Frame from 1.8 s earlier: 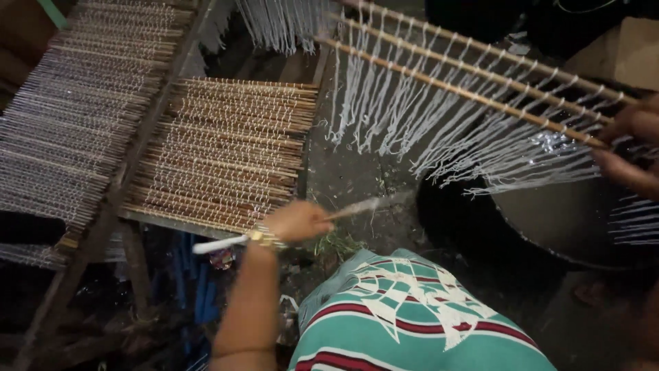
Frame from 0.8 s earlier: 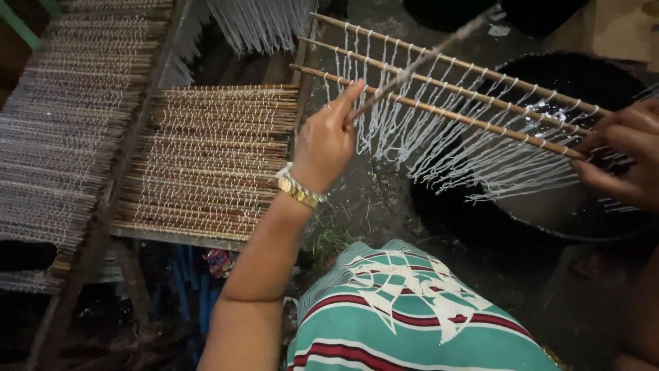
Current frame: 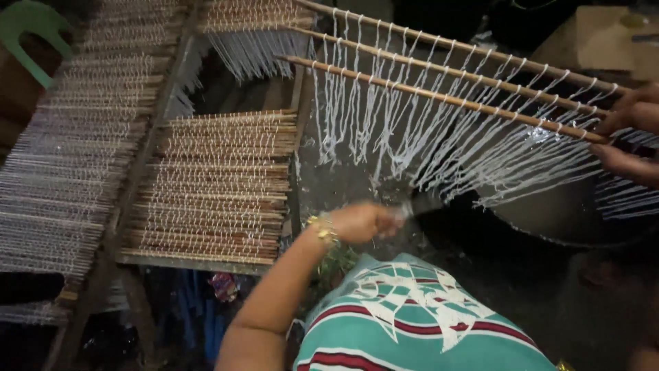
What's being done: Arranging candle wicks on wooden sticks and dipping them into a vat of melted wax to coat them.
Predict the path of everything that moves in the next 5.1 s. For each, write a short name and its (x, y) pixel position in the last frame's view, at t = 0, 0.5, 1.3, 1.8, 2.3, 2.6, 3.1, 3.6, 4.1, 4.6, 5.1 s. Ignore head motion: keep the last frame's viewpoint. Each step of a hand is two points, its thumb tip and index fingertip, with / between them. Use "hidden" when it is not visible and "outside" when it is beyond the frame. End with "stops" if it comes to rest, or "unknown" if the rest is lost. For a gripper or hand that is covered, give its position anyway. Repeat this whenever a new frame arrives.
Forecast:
bunch of three wooden sticks with hanging wicks: (458, 88) (448, 101) (474, 66) (441, 105) (435, 112) (437, 112) (440, 108) (451, 118) (459, 131) (473, 120) (510, 97)
thin waxy rod tool with white handle: (396, 214) (386, 115) (401, 205) (408, 123) (433, 138) (454, 147) (482, 156) (317, 83) (344, 88) (368, 116) (362, 156)
left hand: (374, 223)/(400, 222) (369, 130)/(388, 92) (387, 190)/(403, 173) (397, 143)/(412, 111) (401, 152)/(430, 117) (417, 155)/(446, 121) (430, 162)/(470, 125) (319, 105)/(322, 80) (342, 107)/(348, 85) (346, 140)/(359, 132) (350, 173)/(354, 157)
right hand: (596, 151)/(597, 135) (577, 163)/(584, 145) (611, 116)/(611, 131) (557, 159)/(565, 149) (549, 173)/(557, 158) (547, 171)/(553, 159) (541, 171)/(548, 157) (557, 182)/(565, 170) (565, 199)/(575, 189) (567, 201)/(581, 192) (593, 176)/(612, 170)

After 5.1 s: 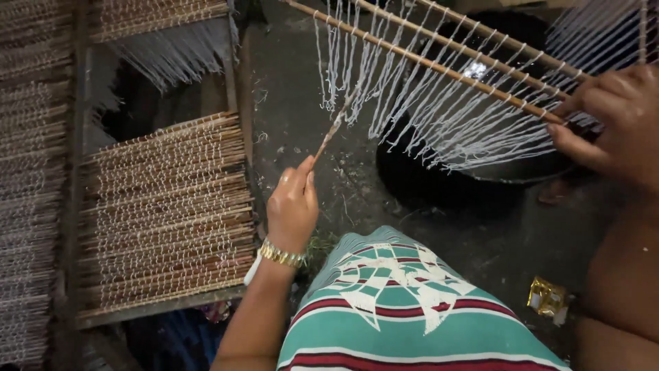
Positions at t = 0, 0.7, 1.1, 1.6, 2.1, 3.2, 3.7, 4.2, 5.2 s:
bunch of three wooden sticks with hanging wicks: (453, 60) (466, 61) (488, 73) (546, 44) (587, 24) (478, 139) (516, 89) (507, 84) (497, 94)
thin waxy rod tool with white handle: (318, 155) (348, 158) (306, 196) (339, 232) (381, 276) (404, 309) (409, 303) (401, 235) (417, 224)
left hand: (310, 176)/(311, 158) (342, 170)/(345, 162) (303, 202)/(301, 206) (343, 231)/(338, 237) (386, 282)/(380, 286) (409, 307)/(392, 313) (412, 302)/(409, 316) (407, 247)/(404, 241) (420, 229)/(416, 224)
right hand: (547, 126)/(562, 116) (572, 137)/(584, 129) (579, 132)/(583, 122) unknown

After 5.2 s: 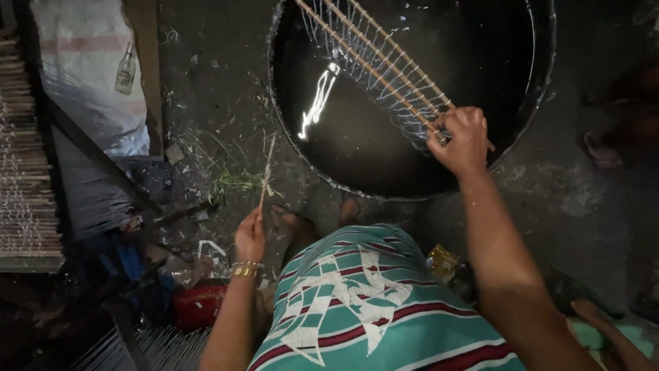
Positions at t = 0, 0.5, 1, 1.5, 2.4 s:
thin waxy rod tool with white handle: (261, 209) (250, 260) (257, 254) (256, 258) (253, 226)
left hand: (259, 217)/(262, 208) (251, 260)/(252, 260) (255, 257)/(259, 263) (254, 264)/(255, 268) (247, 240)/(251, 229)

